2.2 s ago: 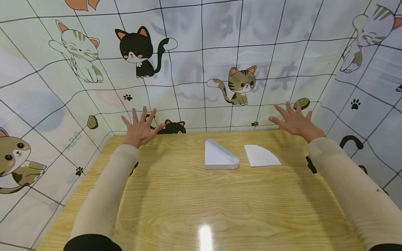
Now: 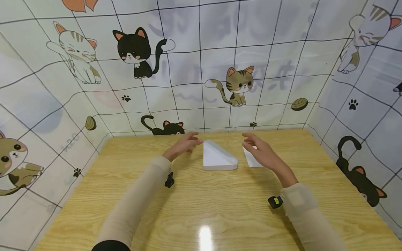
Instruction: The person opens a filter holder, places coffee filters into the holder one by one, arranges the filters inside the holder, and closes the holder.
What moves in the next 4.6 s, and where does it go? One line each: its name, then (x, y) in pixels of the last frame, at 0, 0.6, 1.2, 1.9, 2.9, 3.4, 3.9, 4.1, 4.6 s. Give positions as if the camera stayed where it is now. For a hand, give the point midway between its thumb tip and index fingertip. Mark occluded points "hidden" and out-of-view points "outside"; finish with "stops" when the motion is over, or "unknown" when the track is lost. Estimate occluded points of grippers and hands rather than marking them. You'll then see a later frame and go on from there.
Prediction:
left hand: (203, 137) (213, 141) (215, 144) (214, 143) (213, 141) (211, 144) (212, 151) (212, 154) (213, 158)
right hand: (245, 138) (242, 141) (242, 143) (242, 144) (242, 144) (237, 144) (224, 146) (220, 149) (216, 152)

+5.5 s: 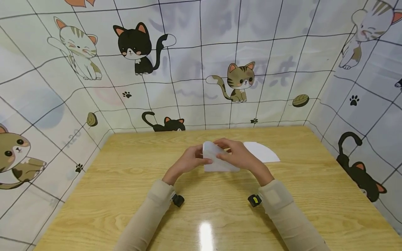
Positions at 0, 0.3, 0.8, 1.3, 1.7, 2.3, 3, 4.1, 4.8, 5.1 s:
right hand: (217, 149) (214, 148) (216, 148) (218, 146) (221, 145) (224, 142) (231, 141) (244, 140) (252, 141) (255, 143)

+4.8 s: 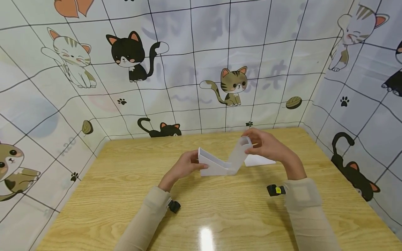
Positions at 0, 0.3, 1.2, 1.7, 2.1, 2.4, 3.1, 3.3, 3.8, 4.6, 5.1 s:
right hand: (246, 144) (249, 145) (257, 149) (258, 150) (261, 150) (261, 147) (267, 150) (268, 154) (269, 155) (272, 154) (275, 150)

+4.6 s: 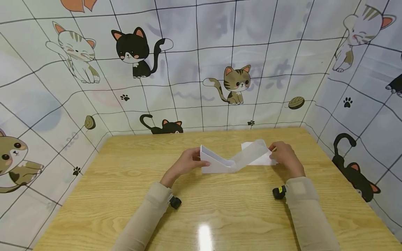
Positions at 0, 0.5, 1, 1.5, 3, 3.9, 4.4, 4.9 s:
white paper coffee filter: (260, 157) (261, 156) (263, 144) (262, 134) (246, 127) (224, 140) (217, 144) (216, 147)
right hand: (273, 153) (277, 150) (278, 143) (278, 135) (265, 127) (241, 137) (233, 142) (232, 144)

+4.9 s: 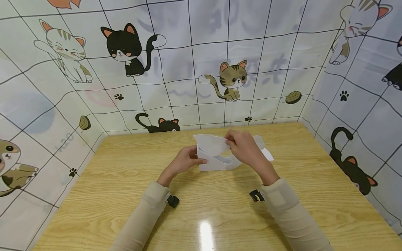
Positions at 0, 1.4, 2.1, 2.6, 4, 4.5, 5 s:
white paper coffee filter: (212, 145) (211, 150) (211, 151) (211, 152) stops
right hand: (228, 141) (226, 150) (225, 152) (225, 154) (225, 159) stops

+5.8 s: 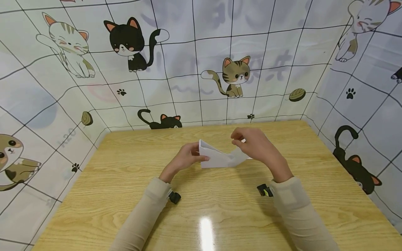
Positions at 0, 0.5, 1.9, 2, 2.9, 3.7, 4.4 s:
right hand: (235, 141) (258, 125) (269, 145) (269, 146) (270, 151) (271, 151) (273, 148)

